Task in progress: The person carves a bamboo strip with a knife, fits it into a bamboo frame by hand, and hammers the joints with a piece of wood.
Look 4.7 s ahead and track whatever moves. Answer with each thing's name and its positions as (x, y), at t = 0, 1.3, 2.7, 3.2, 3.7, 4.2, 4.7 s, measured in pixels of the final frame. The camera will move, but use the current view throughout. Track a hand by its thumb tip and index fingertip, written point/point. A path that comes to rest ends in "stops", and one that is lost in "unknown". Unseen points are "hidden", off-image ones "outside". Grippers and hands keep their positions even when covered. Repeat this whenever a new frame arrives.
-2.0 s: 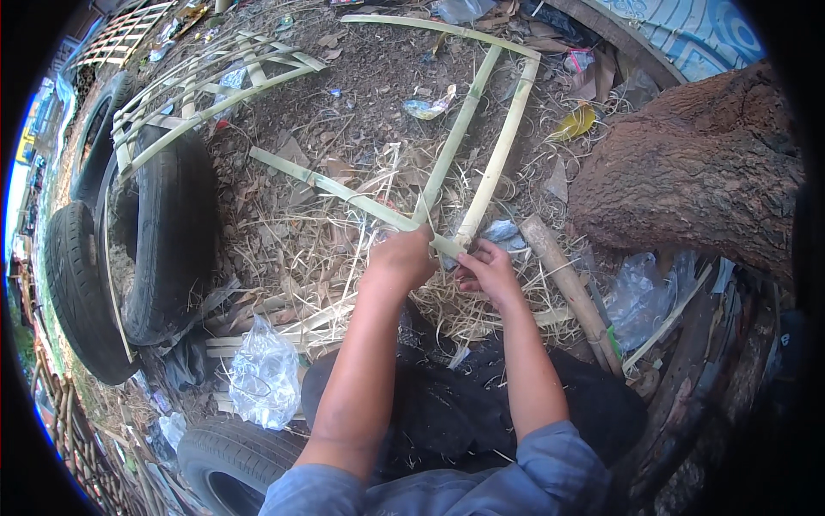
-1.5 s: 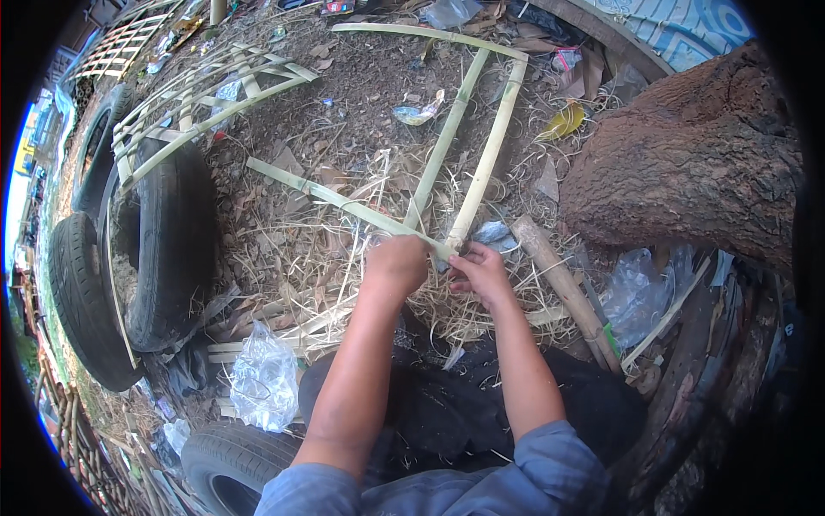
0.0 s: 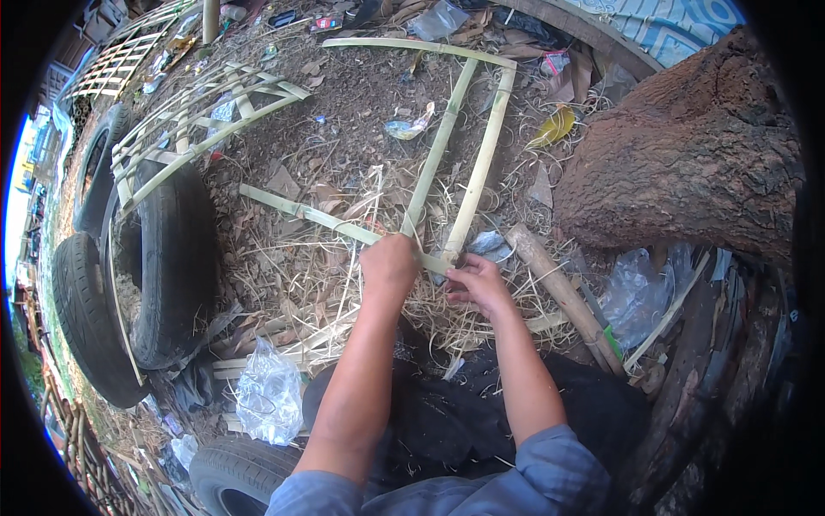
small nail: hidden hidden hidden (298, 137) (402, 211) (572, 344) (539, 276)
left hand: (410, 263)/(412, 252) (356, 425)/(343, 415) (354, 184)/(350, 180) (296, 141)/(300, 147) (354, 222)/(364, 229) (565, 313)/(570, 319) (530, 278)/(536, 280)
right hand: (449, 270)/(450, 260) (610, 366)/(626, 334) (607, 378)/(613, 373) (599, 379)/(613, 351) (617, 392)/(632, 367) (574, 369)/(583, 353) (541, 281)/(543, 275)

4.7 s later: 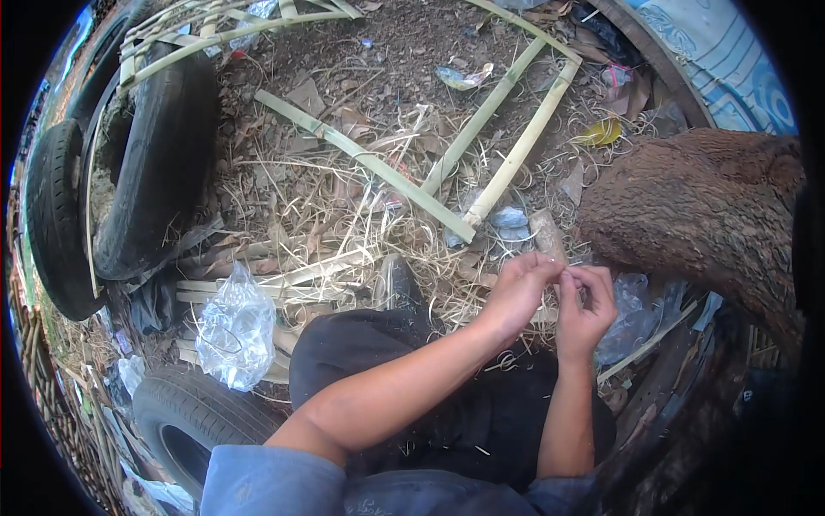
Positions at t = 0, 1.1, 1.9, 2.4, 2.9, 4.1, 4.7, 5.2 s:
thick dry bamboo stick: (549, 240) (549, 240) (549, 240) (549, 240) (549, 240) (557, 277) (542, 270) (536, 270)
left hand: (556, 266)/(560, 269) (445, 229)/(449, 217) (459, 229)/(455, 223) (457, 229)/(452, 224) (456, 228)/(453, 221) (450, 227)/(444, 219) (455, 228)/(446, 218) (457, 232)/(447, 222)
right hand: (565, 273)/(570, 267) (472, 224)/(478, 227) (487, 211)/(490, 224) (466, 215)/(467, 230) (464, 215)/(465, 226) (567, 345)/(583, 322) (572, 347)/(587, 317) (571, 349)/(584, 318)

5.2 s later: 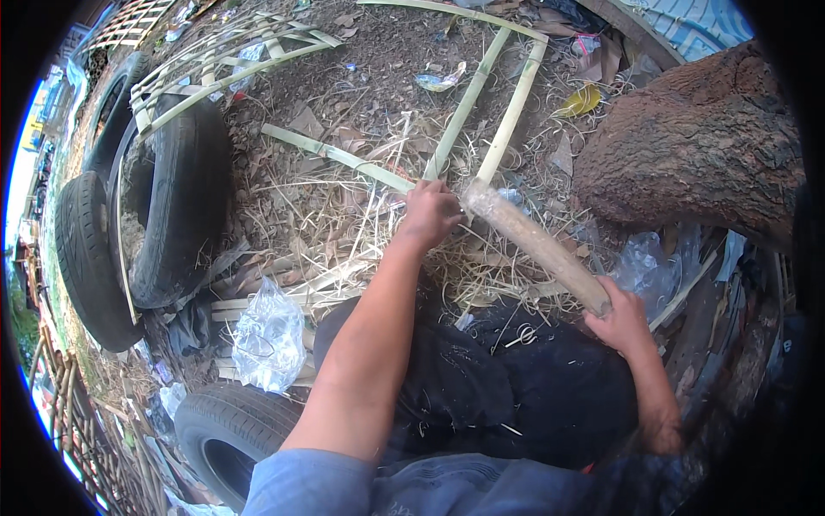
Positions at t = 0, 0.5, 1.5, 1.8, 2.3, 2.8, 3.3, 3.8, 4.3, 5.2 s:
thick dry bamboo stick: (539, 243) (538, 241) (533, 246) (537, 239) (541, 235) (540, 238) (531, 256) (546, 245) (545, 236) (590, 233)
left hand: (461, 221)/(450, 214) (463, 219)/(459, 208) (462, 220)/(457, 210) (461, 222)/(460, 210) (462, 220)/(461, 209) (465, 219)/(463, 209) (462, 222)/(460, 209) (464, 222)/(460, 201) (440, 222)/(452, 207) (444, 221)/(454, 207)

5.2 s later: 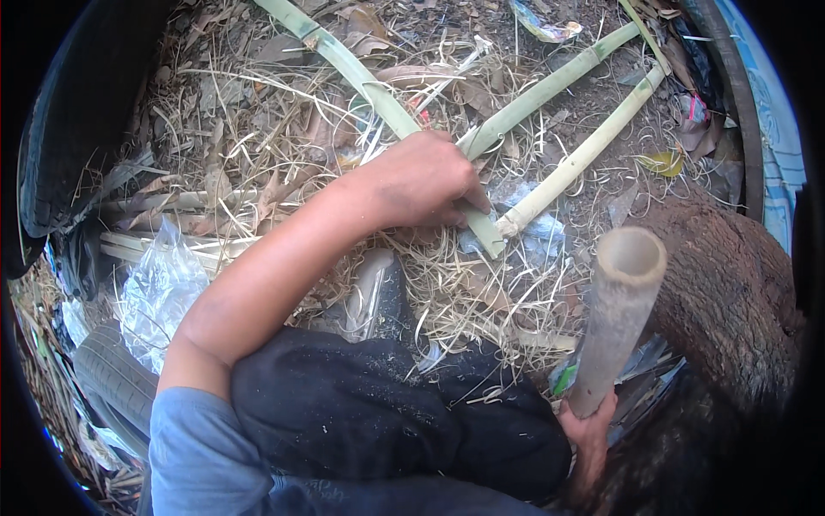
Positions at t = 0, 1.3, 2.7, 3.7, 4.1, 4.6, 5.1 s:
thick dry bamboo stick: (612, 325) (565, 306) (597, 292) (663, 324) (560, 296) (597, 301) (586, 301)
left hand: (452, 218)/(473, 206) (456, 219)/(474, 205) (457, 221)/(476, 201) (463, 217)/(481, 200) (462, 219)/(481, 202) (476, 246)/(474, 192) (480, 254)/(461, 197)
right hand: (563, 400)/(584, 371) (572, 407)/(586, 382) (571, 402)/(597, 374) (572, 412)/(589, 393) (558, 390)/(576, 363) (562, 396)/(583, 378) (558, 394)/(577, 378)

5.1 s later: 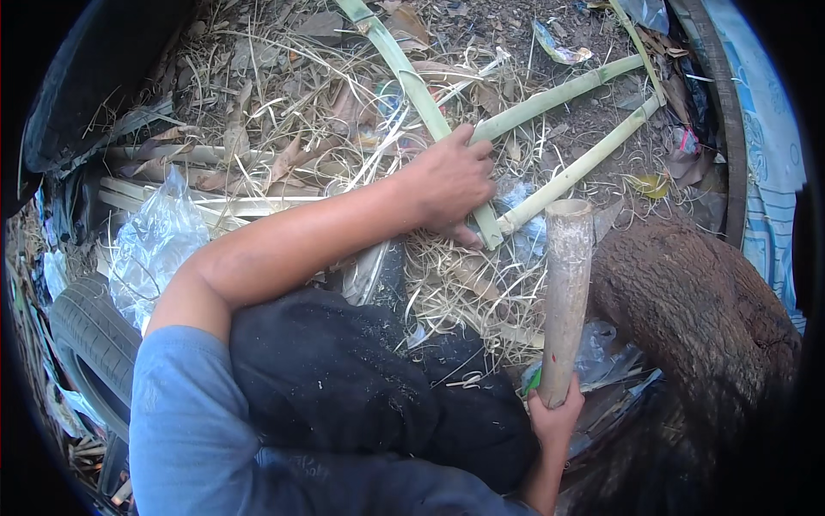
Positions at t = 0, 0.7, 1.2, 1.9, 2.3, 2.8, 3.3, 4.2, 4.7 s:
thick dry bamboo stick: (566, 303) (557, 306) (533, 314) (533, 312) (581, 316) (529, 305) (542, 304) (521, 303) (538, 306)

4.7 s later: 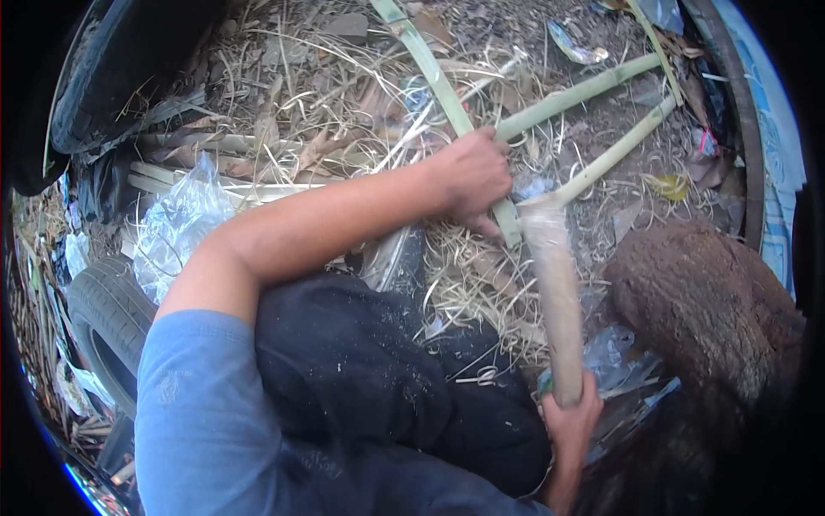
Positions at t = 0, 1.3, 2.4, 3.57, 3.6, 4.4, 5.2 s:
thick dry bamboo stick: (559, 301) (609, 277) (567, 176) (553, 309) (553, 310) (596, 323) (536, 310)
partly built green bamboo strip frame: (579, 93) (583, 85) (598, 76) (575, 81) (575, 82) (582, 82) (576, 87)
left hand: (492, 236)/(474, 186) (500, 235)/(482, 178) (490, 229)/(469, 172) (488, 227)/(472, 171) (488, 228)/(471, 171) (486, 219)/(476, 171) (488, 229)/(467, 178)
right hand: (549, 392)/(569, 370) (563, 367)/(580, 350) (539, 226)/(546, 209) (560, 402)/(583, 377) (560, 402)/(583, 377) (550, 398)/(574, 373) (555, 394)/(572, 369)

